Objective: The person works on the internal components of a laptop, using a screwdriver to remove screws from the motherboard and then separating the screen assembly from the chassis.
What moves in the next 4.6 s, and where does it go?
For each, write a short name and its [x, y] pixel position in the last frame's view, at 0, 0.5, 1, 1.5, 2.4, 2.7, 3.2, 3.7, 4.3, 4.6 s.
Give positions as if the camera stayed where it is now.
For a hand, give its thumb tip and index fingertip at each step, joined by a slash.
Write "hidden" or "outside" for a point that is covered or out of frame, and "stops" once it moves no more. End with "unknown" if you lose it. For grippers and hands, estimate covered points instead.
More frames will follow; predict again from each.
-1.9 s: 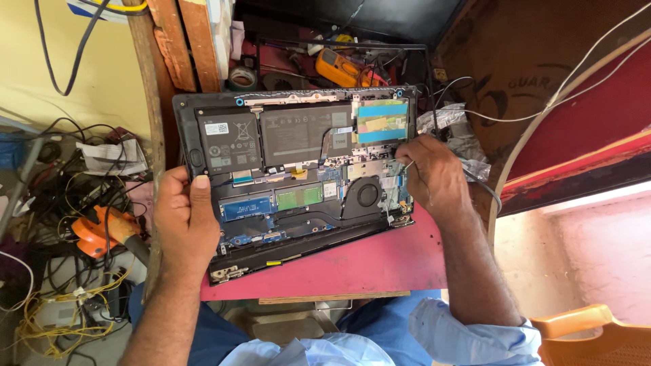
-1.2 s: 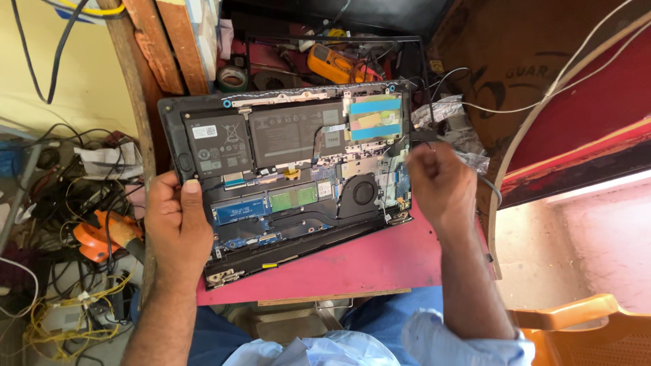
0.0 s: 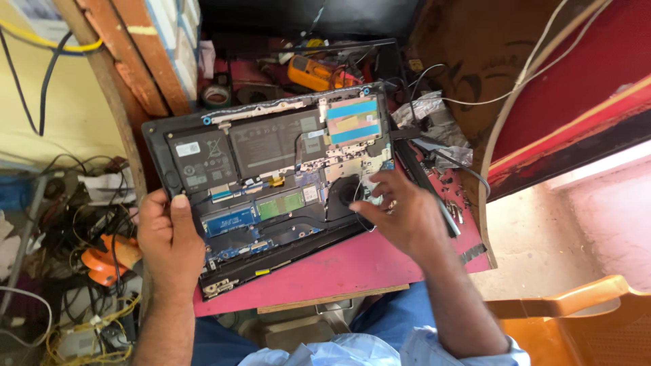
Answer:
thin black and white antenna wires: [363, 208] [388, 228] [387, 199] [386, 194] [393, 191] [382, 210] [403, 253] [402, 246] stops
left hand: [182, 199]/[184, 193] [186, 202]/[187, 196] [186, 201]/[186, 193] [184, 203]/[186, 194] [183, 205]/[182, 196] [180, 206]/[181, 196] [179, 206]/[181, 198] [192, 203]/[178, 194] [188, 205]/[168, 197] [186, 208]/[167, 202]
right hand: [359, 209]/[377, 182] [398, 239]/[389, 216] [390, 212]/[395, 179] [399, 184]/[393, 185] [379, 203]/[394, 184] [383, 224]/[392, 193] [422, 320]/[411, 295] [490, 251]/[472, 249] [411, 208]/[415, 193] [390, 209]/[405, 186]

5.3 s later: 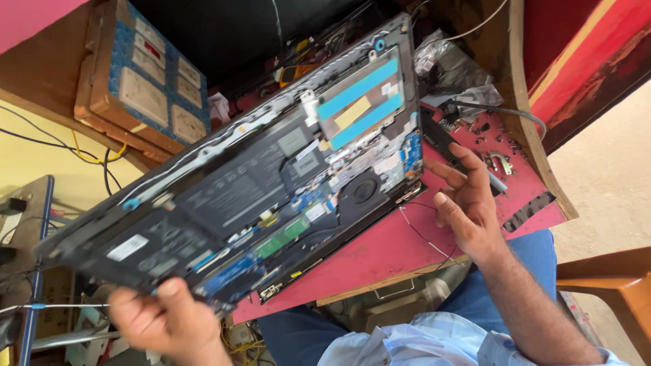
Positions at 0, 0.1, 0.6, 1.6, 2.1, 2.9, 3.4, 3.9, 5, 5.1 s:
open laptop chassis: [259, 188] [237, 214] [66, 336] outside outside outside hidden hidden hidden hidden
laptop screen assembly: [336, 246] [336, 246] [336, 246] [336, 246] [336, 246] [336, 246] [336, 246] [336, 246] [306, 215] [314, 214]
left hand: [168, 286]/[152, 273] [153, 303]/[139, 288] [85, 352]/[88, 358] outside outside outside [169, 345]/[170, 356] [202, 350]/[183, 359] [238, 314]/[235, 311] [245, 313]/[240, 312]
right hand: [438, 197]/[455, 149] [443, 193]/[458, 149] [444, 169]/[444, 139] unknown

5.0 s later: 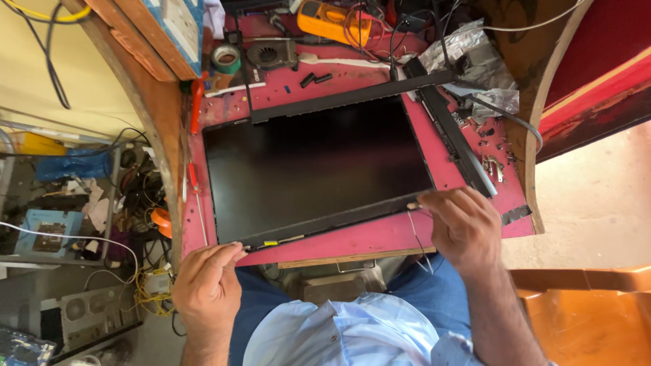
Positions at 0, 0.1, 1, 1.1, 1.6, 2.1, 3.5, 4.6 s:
laptop screen assembly: [315, 171] [323, 172] [326, 184] [326, 184] [329, 185] [329, 175] stops
black screen bezel frame: [346, 46] [346, 46] [346, 46] [346, 46] [346, 46] [346, 46] [320, 138] [324, 173]
left hand: [234, 248]/[235, 244] [240, 249]/[239, 246] [242, 265]/[228, 254] [241, 266]/[229, 254] [238, 269]/[227, 254] [266, 201]/[255, 174] [275, 236]/[289, 202] [245, 223]/[233, 199]
right hand: [437, 202]/[426, 200] [444, 215]/[431, 209] [456, 239]/[464, 223] [457, 239]/[465, 223] [464, 243]/[465, 234] [509, 238]/[479, 236] [465, 225]/[455, 223] [447, 212]/[450, 182]

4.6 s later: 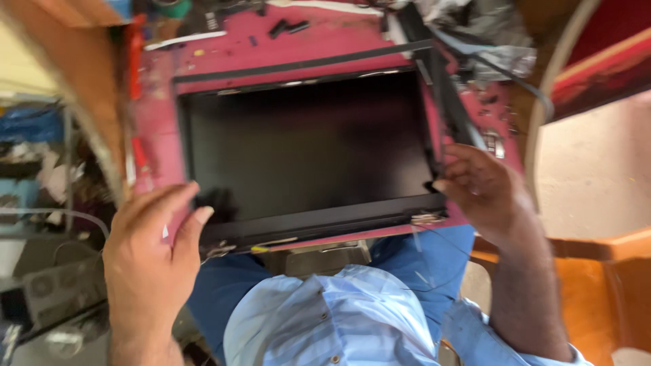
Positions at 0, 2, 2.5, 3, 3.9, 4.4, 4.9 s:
black screen bezel frame: [310, 147] [243, 127] [248, 147] [220, 164] [154, 203] [169, 200] [168, 202]
left hand: [219, 212]/[201, 186] [191, 216]/[184, 206] [193, 211]/[181, 201] [200, 257]/[169, 221] [188, 263]/[156, 251] [194, 267]/[181, 257] [189, 264]/[174, 257]

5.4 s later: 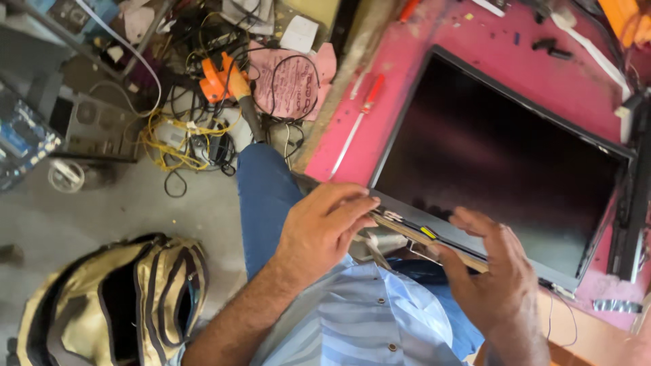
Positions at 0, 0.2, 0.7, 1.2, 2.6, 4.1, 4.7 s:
laptop screen assembly: [498, 168] [498, 168] [498, 168] [498, 168] [498, 168] [482, 173] [468, 175]
black screen bezel frame: [498, 166] [504, 169] [507, 169] [510, 170] [517, 165] [463, 169] [445, 170]
left hand: [370, 222]/[371, 202] [373, 213]/[374, 197] [366, 210]/[373, 198] [372, 213]/[372, 200] [373, 209]/[374, 194] [313, 202]/[313, 180] [268, 195]/[264, 176]
right hand: [433, 244]/[459, 213] [423, 237]/[437, 214] [431, 238]/[434, 212] [399, 249]/[406, 233] [421, 230]/[437, 201] [580, 294]/[587, 286] [589, 294]/[592, 289]

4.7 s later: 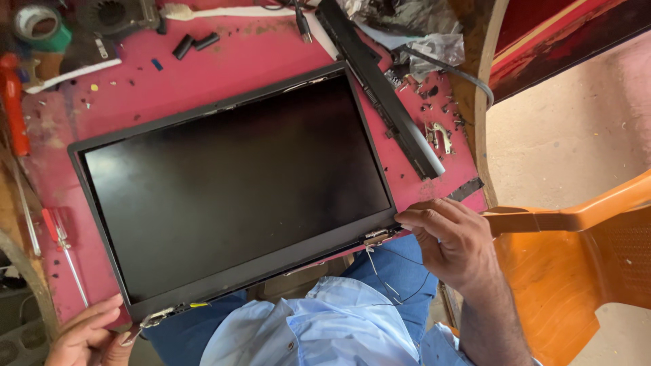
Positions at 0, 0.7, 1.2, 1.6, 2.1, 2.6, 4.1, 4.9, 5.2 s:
black screen bezel frame: [242, 191] [243, 175] [257, 177] [251, 167] [243, 190] [232, 193] stops
left hand: [129, 329]/[112, 318] [107, 314]/[108, 288] [125, 250]/[116, 258] [109, 248]/[105, 253] [87, 251]/[85, 259] outside outside outside outside
right hand: [405, 218]/[401, 214] [404, 204]/[397, 188] [383, 164]/[396, 157] [385, 157]/[395, 149] [390, 157]/[402, 144] [466, 161]/[472, 155] [488, 207]/[491, 208] outside outside/[212, 355]

